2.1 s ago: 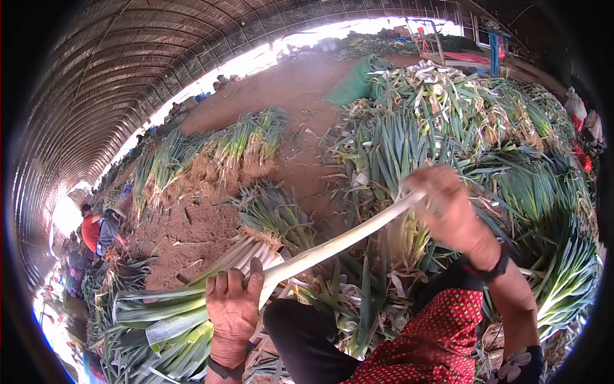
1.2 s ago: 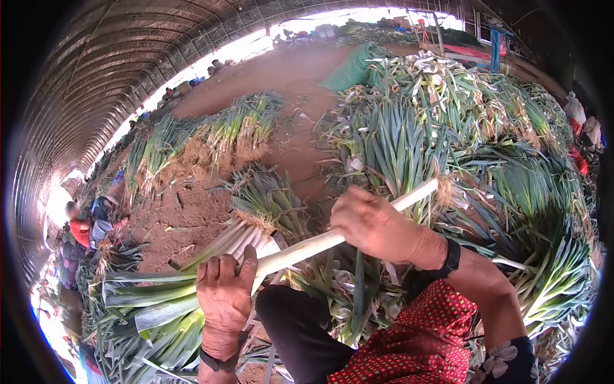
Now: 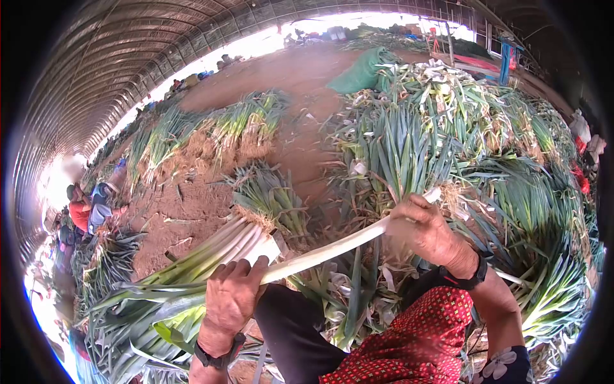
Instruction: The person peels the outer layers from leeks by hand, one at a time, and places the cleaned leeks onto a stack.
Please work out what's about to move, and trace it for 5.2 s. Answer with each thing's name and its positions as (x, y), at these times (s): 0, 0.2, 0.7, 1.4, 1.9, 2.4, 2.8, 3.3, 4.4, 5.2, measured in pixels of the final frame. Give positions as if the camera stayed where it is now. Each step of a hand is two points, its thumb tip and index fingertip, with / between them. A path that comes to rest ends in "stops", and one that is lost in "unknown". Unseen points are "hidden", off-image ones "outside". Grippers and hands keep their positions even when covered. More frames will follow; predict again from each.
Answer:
long peeled leek: (283, 269) (280, 269) (307, 272) (148, 281) (116, 235) (183, 259) (176, 252) (185, 255) (191, 255) hidden
left hand: (265, 283)/(263, 261) (263, 283)/(260, 260) (299, 283)/(296, 263) (104, 316)/(97, 293) (88, 266)/(84, 245) (171, 263)/(167, 260) (167, 255)/(163, 253) (177, 261)/(172, 265) (180, 262)/(176, 258) (351, 230)/(350, 218)
right hand: (397, 238)/(393, 228) (416, 205)/(412, 204) (326, 268)/(324, 258) (425, 203)/(422, 190) (326, 230)/(317, 214) (243, 246)/(237, 239) (218, 245)/(219, 235) (222, 245)/(224, 239) (257, 221)/(254, 216) (388, 244)/(399, 240)

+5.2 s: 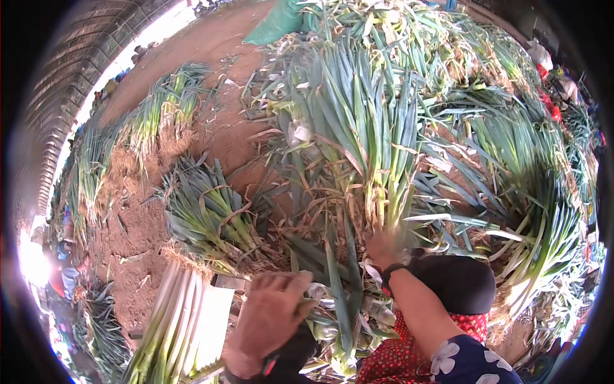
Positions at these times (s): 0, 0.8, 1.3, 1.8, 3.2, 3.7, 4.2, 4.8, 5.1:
thin leek: (391, 187) (323, 218) (319, 221) (380, 223) (432, 224) (412, 222) (457, 192) (426, 223) (429, 221)
left hand: (315, 302)/(307, 277) (319, 244)/(316, 237) (327, 247)/(314, 228) (366, 257)/(364, 251) (395, 276)/(398, 260) (370, 259)/(365, 258) (241, 256)/(244, 257) (413, 275)/(408, 259) (393, 268)/(388, 260)
right hand: (365, 236)/(377, 225) (312, 310)/(307, 302) (329, 208)/(317, 187) (388, 165)/(386, 156) (487, 142)/(462, 153) (463, 144)/(428, 157) (528, 142)/(509, 135) (490, 149)/(435, 148) (442, 173)/(429, 180)

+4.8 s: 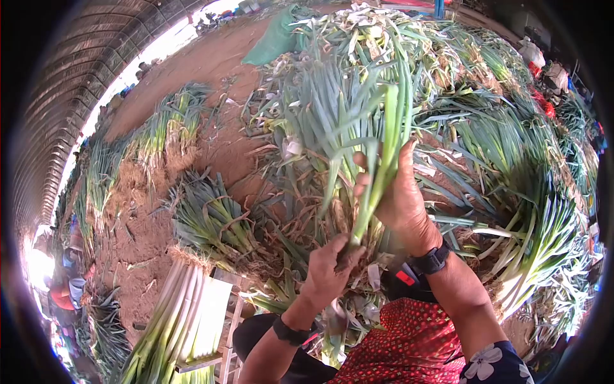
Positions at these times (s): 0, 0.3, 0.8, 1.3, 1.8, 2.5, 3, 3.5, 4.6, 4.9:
thin leek: (368, 206) (369, 205) (367, 220) (416, 199) (406, 193) (416, 187) (464, 169) hidden hidden hidden
left hand: (366, 254)/(363, 241) (345, 246)/(343, 240) (328, 248)/(325, 251) (265, 267)/(266, 265) (317, 261)/(314, 243) (326, 296)/(335, 274) (276, 280)/(271, 259) (290, 280)/(287, 269) (369, 273)/(363, 269) (375, 259)/(362, 255)
right hand: (416, 140)/(369, 146) (369, 163)/(364, 171) (392, 149)/(365, 158) (455, 133)/(432, 137) (453, 136)/(444, 144) (440, 153)/(442, 156) (485, 157)/(483, 157) unknown

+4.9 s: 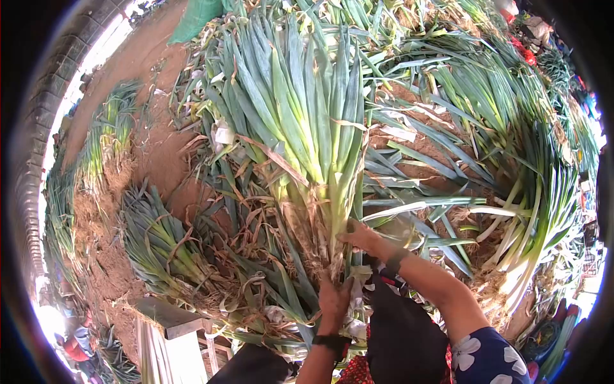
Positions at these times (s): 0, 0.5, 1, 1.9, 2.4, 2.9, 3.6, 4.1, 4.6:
thick leek with long green leaves: (341, 197) (362, 212) (280, 285) (374, 199) (391, 211) (420, 173) (391, 218) (373, 218) (407, 142)
left hand: (349, 279)/(331, 273) (334, 370)/(331, 356) outside/(280, 376) (209, 326)/(219, 315) (312, 363)/(281, 345) outside/(345, 383) outside outside outside
right hand: (338, 236)/(345, 229) (369, 196)/(357, 191) outside/(205, 308) (542, 161)/(479, 149) (568, 168)/(483, 119) (444, 108)/(426, 94) (430, 116)/(421, 104) (421, 103)/(413, 97) (423, 91)/(417, 93)

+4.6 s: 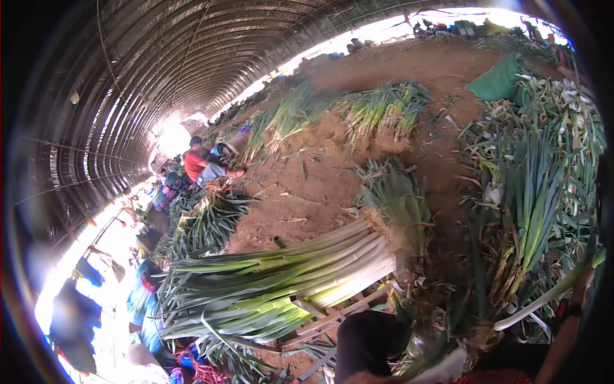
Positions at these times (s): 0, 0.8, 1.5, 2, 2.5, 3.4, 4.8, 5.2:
thick leek with long green leaves: (566, 283) (518, 259) (556, 255) (581, 282) (581, 284) (576, 247) (564, 270) (536, 237)
left hand: outside/(408, 375) (500, 280)/(498, 286) (488, 261)/(490, 272) (433, 239)/(455, 243) (421, 245)/(421, 243) (513, 312)/(515, 304) (485, 294)/(491, 287) (484, 271)/(479, 245)
right hand: (590, 249)/(588, 251) (520, 252)/(513, 242) (575, 231)/(567, 231) unknown

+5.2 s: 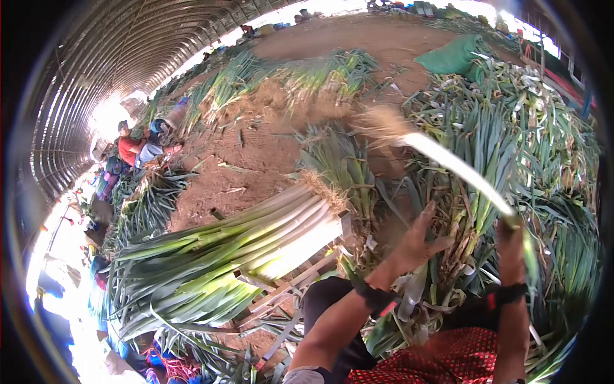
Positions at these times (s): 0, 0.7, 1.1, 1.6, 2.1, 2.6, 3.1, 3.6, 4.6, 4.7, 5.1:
thick leek with long green leaves: (494, 199) (423, 224) (447, 237) (452, 239) (510, 241) (551, 260) (562, 251) (557, 252) (550, 244) (550, 245) (554, 242)
left hand: (443, 232)/(434, 204) (443, 226)/(439, 209) (460, 242)/(450, 233) (440, 234)/(435, 225) (310, 167)/(317, 167) (475, 280)/(484, 256) (501, 274)/(501, 266) (436, 244)/(440, 255) (471, 303)/(477, 290) (469, 305)/(477, 292) (459, 296)/(460, 298)
right hand: (512, 225)/(505, 220) (428, 273)/(438, 245) (470, 251)/(445, 260) (454, 274)/(451, 258) (523, 256)/(528, 242) (562, 258)/(563, 248) (586, 228)/(579, 218) (584, 233)/(576, 212) (578, 236)/(559, 215) (577, 236)/(558, 217) (575, 230)/(558, 222)

